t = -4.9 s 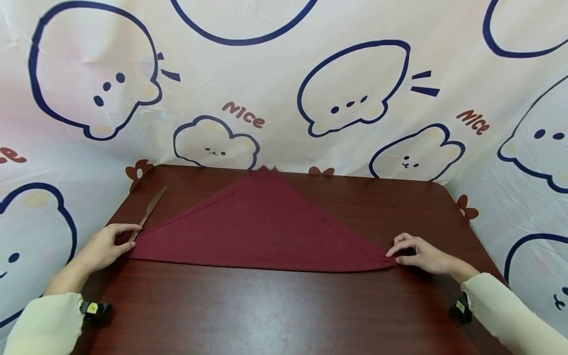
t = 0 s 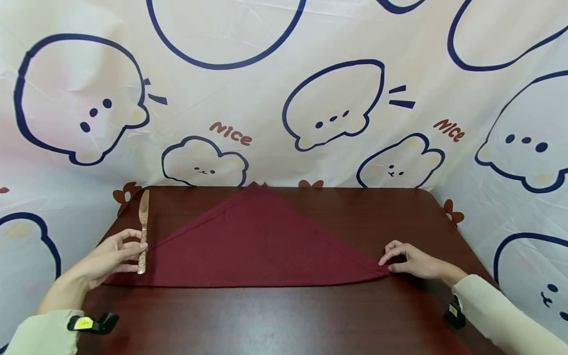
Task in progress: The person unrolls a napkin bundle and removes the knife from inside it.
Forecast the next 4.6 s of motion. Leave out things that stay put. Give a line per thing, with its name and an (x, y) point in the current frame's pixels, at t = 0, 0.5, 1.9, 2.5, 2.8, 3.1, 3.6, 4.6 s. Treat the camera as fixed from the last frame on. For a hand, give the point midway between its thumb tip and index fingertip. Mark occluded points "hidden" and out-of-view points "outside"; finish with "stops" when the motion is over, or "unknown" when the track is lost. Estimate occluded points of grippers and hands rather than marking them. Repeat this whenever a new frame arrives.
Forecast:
copper table knife: (144, 232) (158, 229) (224, 220) (244, 217) (252, 216) (262, 215) (280, 212) (306, 211)
left hand: (142, 243) (155, 240) (222, 229) (242, 225) (250, 223) (260, 222) (277, 219) (304, 217)

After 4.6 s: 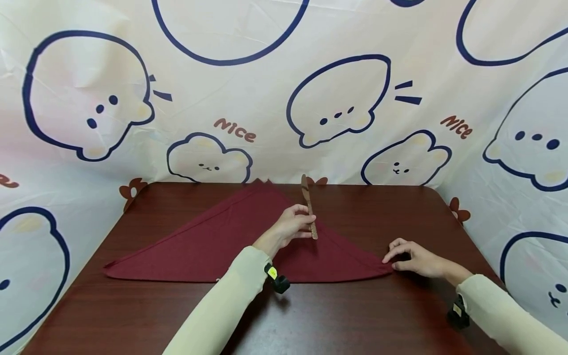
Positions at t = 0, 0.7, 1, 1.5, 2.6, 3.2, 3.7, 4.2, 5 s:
copper table knife: (310, 208) (323, 207) (328, 209) (339, 208) (349, 214) stops
left hand: (308, 214) (322, 215) (326, 215) (335, 214) (347, 221) (347, 222) (349, 221) (349, 224) (341, 228)

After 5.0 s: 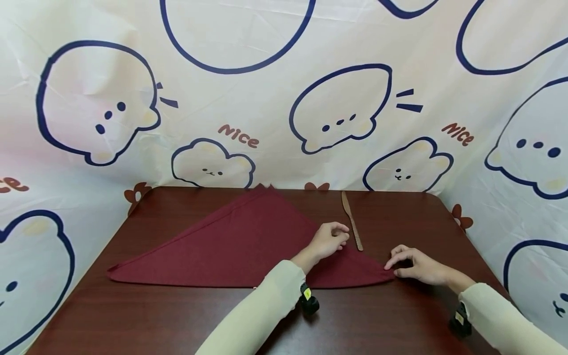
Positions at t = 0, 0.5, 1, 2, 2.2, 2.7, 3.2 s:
left hand: (343, 233) (335, 235) (323, 240) (296, 245) (286, 244) (264, 241) (245, 237)

